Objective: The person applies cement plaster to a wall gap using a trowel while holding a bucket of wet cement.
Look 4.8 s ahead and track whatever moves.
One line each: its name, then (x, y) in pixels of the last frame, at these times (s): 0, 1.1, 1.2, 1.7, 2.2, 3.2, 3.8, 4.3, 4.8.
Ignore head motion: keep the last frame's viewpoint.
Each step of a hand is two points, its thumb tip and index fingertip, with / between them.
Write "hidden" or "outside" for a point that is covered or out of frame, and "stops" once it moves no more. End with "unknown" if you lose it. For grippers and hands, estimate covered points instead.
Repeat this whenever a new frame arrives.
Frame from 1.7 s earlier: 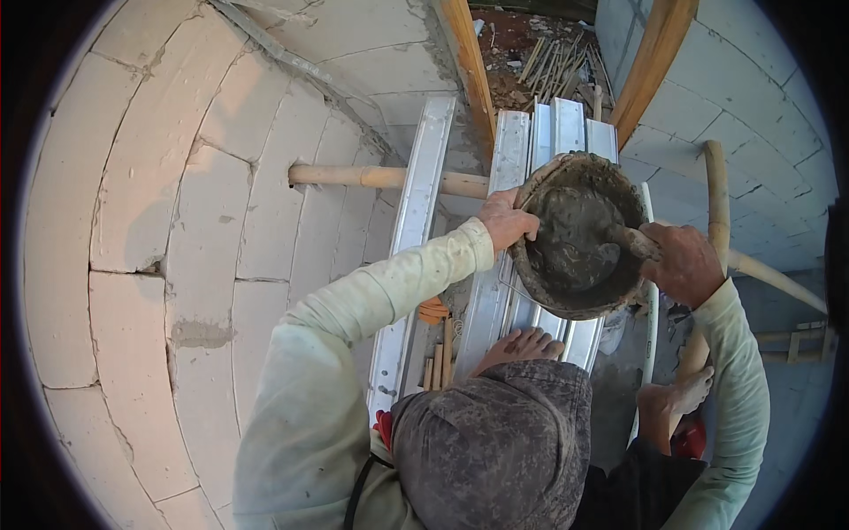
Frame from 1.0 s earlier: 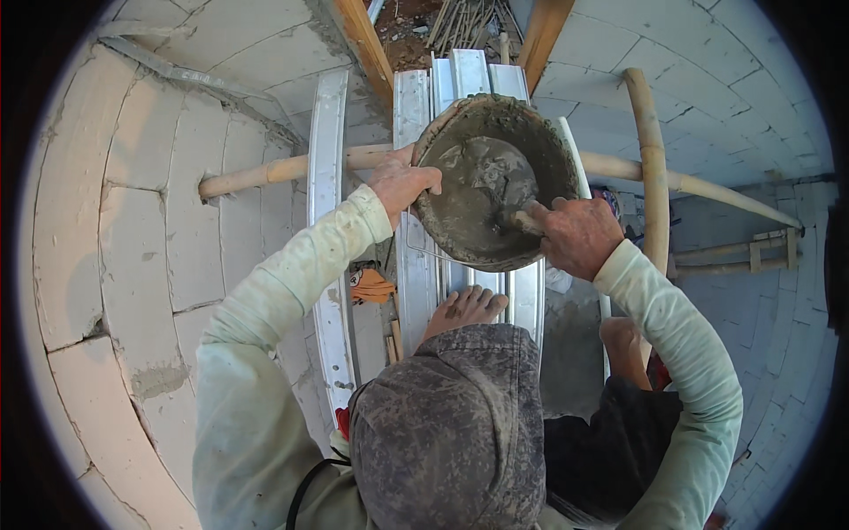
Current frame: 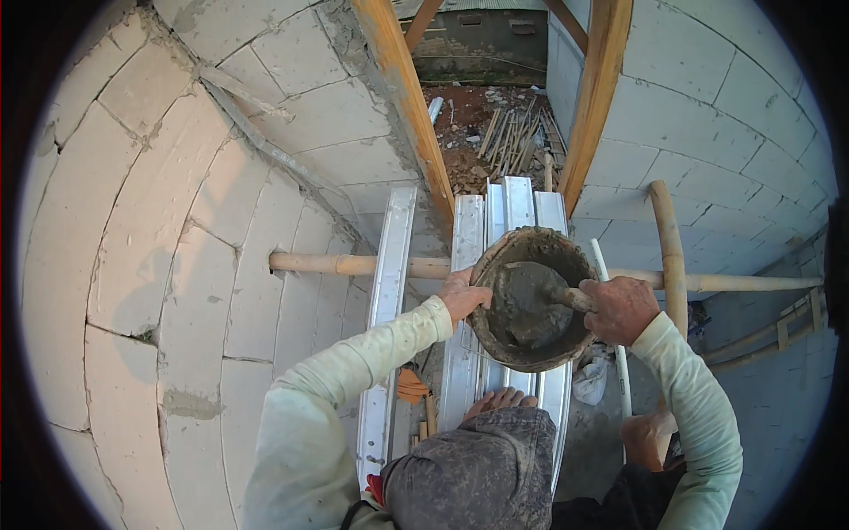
pointed trowel: (557, 295) (561, 318) (557, 319) (569, 288) (544, 299) (536, 319) (560, 311) (562, 281) (537, 321)
right hand: (595, 315)/(593, 298) (588, 327)/(591, 323) (585, 331)/(588, 326) (592, 309)/(594, 302) (579, 314)/(583, 307) (576, 326)/(570, 304) (587, 316)/(586, 317) (594, 305)/(599, 297) (564, 328)/(565, 325)

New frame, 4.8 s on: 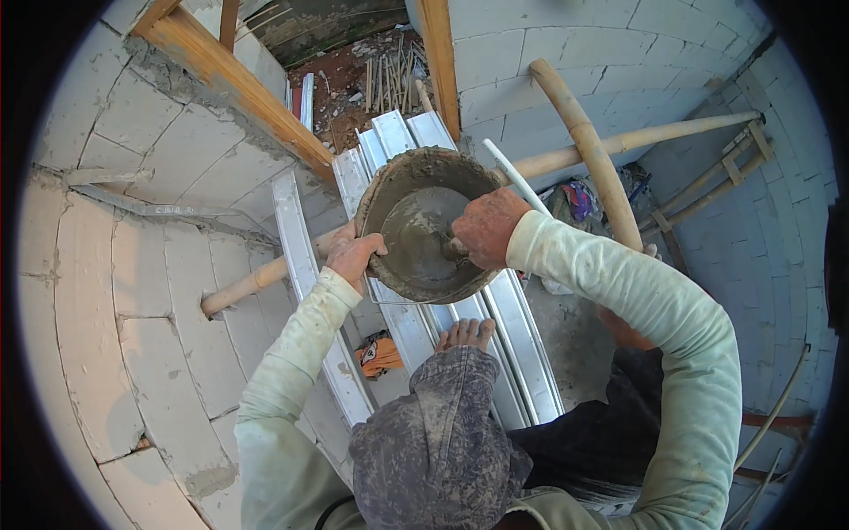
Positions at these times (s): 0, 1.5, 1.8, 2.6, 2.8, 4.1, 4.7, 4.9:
cement bucket: (432, 227) (422, 228) (416, 226) (393, 226) (386, 224) (369, 245) (404, 206) (389, 156)
pointed trowel: (448, 246) (505, 203) (518, 164) hidden hidden hidden hidden hidden
left hand: (379, 244)/(385, 216) (363, 251)/(370, 220) (359, 252)/(367, 221) (339, 251)/(344, 230) (336, 250)/(342, 234) (329, 282)/(333, 268) (346, 235)/(345, 220) (333, 181)/(331, 166)
right hand: (480, 241)/(481, 237) (556, 219)/(545, 189) (590, 220)/(582, 183) (643, 260)/(648, 250) (640, 259)/(645, 248) (621, 189)/(619, 173) (621, 210)/(614, 192) (617, 210)/(611, 191)

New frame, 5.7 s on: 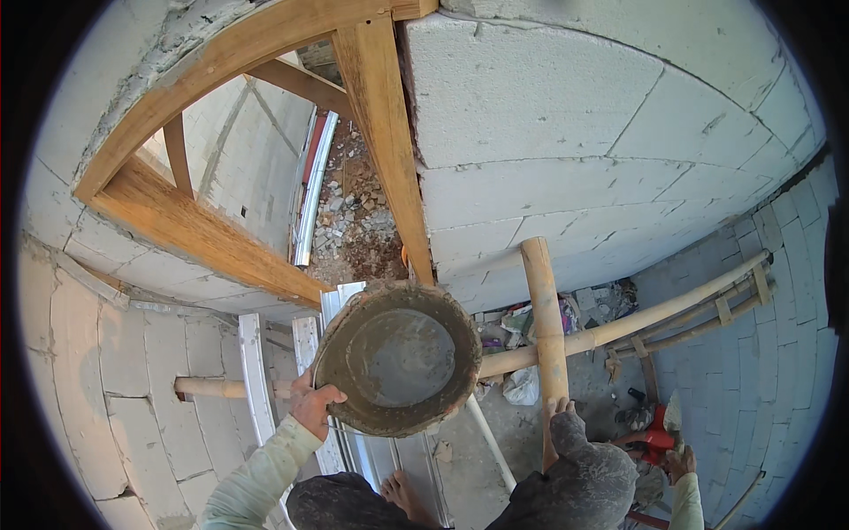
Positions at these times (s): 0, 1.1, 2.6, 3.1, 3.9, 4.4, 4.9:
cement bucket: (397, 358) (425, 352) (427, 358) (419, 353) (417, 368) (377, 389) (381, 390)
pointed trowel: (674, 424) (474, 344) (477, 335) (485, 279) (467, 342) (480, 321) (475, 291)
left hand: (331, 405)/(342, 395) (384, 388)/(373, 349) (385, 399)/(369, 351) (374, 394)/(361, 355) (377, 403)/(359, 362) (344, 445)/(326, 405) (347, 444)/(330, 407)
right hand: (665, 449)/(675, 443) (526, 334)/(513, 317) (509, 326)/(495, 311) (540, 258)/(540, 250) (502, 330)/(486, 315) (526, 292)/(520, 281) (539, 283)/(532, 254)

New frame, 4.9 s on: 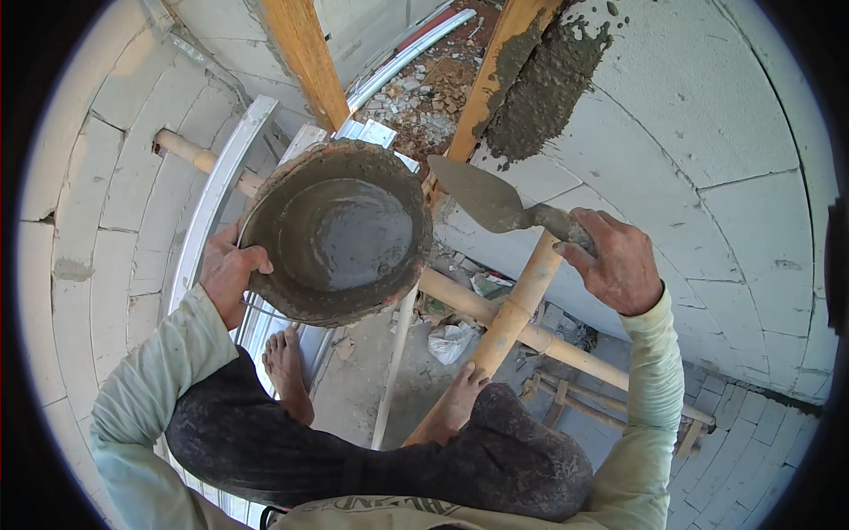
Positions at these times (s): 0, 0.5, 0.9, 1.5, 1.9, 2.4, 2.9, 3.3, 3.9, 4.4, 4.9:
cement bucket: (337, 233) (359, 242) (373, 224) (394, 233) (390, 230) (386, 224) (391, 232) (381, 243) (390, 234) (387, 251) (381, 244)
pointed trowel: (501, 207) (410, 261) (495, 244) (604, 161) (453, 247) (524, 242) hidden (463, 230) (462, 250) hidden (438, 250)
left hand: (263, 262)/(276, 217) (285, 266)/(299, 223) (279, 274)/(297, 253) (312, 250)/(328, 216) (306, 247)/(323, 198) (293, 274)/(307, 251) (298, 254)/(316, 232) (299, 285)/(306, 258) (293, 270)/(313, 254) (302, 271)/(328, 223) (302, 255)/(323, 206)
right hand: (566, 248)/(579, 217) (479, 278)/(474, 246) (616, 257)/(610, 222) (686, 225)/(700, 206) (511, 265)/(507, 235) (676, 276)/(665, 217) unknown

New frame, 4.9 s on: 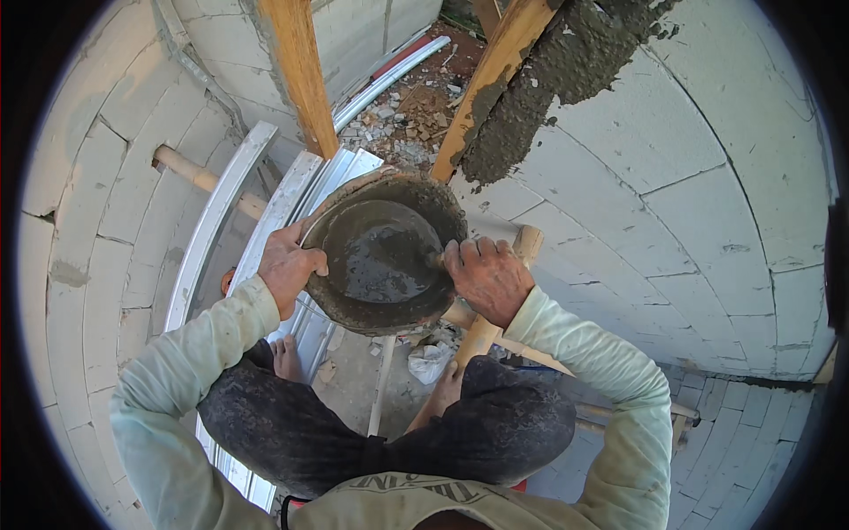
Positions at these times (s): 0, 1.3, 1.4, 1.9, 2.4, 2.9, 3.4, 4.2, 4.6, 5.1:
cement bucket: (385, 253) (325, 255) (335, 254) (358, 269) (341, 262) (316, 259) (320, 262) (341, 277) (341, 272) (334, 274)
pointed trowel: (430, 258) (542, 192) (524, 213) (410, 282) (412, 277) (451, 276) (530, 205) (375, 293) (389, 281) (463, 242)
left hand: (321, 260)/(335, 222) (263, 283)/(265, 250) (274, 281)/(278, 247) (305, 286)/(309, 257) (286, 290)/(290, 250) (261, 288)/(260, 257) (263, 287)/(263, 259) (291, 296)/(294, 270) (289, 294)/(294, 265) (281, 296)/(283, 266)
right hand: (470, 269)/(464, 246) (585, 228)/(592, 217) (569, 251)/(577, 233) (453, 284)/(445, 265) (475, 300)/(471, 267) (504, 296)/(505, 269) (562, 243)/(568, 228) (427, 298)/(418, 273) (452, 298)/(441, 265) (505, 268)/(506, 243)

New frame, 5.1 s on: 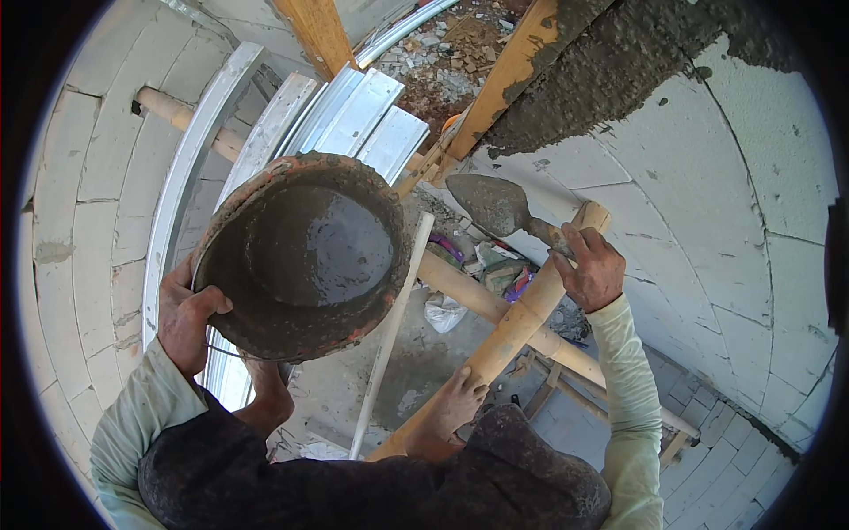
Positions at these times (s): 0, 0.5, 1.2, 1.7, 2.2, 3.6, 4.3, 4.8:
cement bucket: (302, 257) (305, 253) (310, 260) (317, 270) (354, 236) (380, 181) hidden hidden
pointed trowel: (504, 211) (498, 182) (431, 245) (377, 272) (495, 313) (552, 362) hidden hidden
left hand: (218, 301)/(232, 245) (218, 297)/(231, 247) (223, 304)/(239, 250) (230, 311)/(251, 247) (247, 281)/(278, 207) (175, 251)/(231, 105) unknown
right hand: (556, 258)/(564, 226) (543, 212)/(554, 210) (510, 292)/(516, 252) (461, 301)/(453, 264) (626, 347)/(632, 291) (699, 438)/(739, 346) unknown

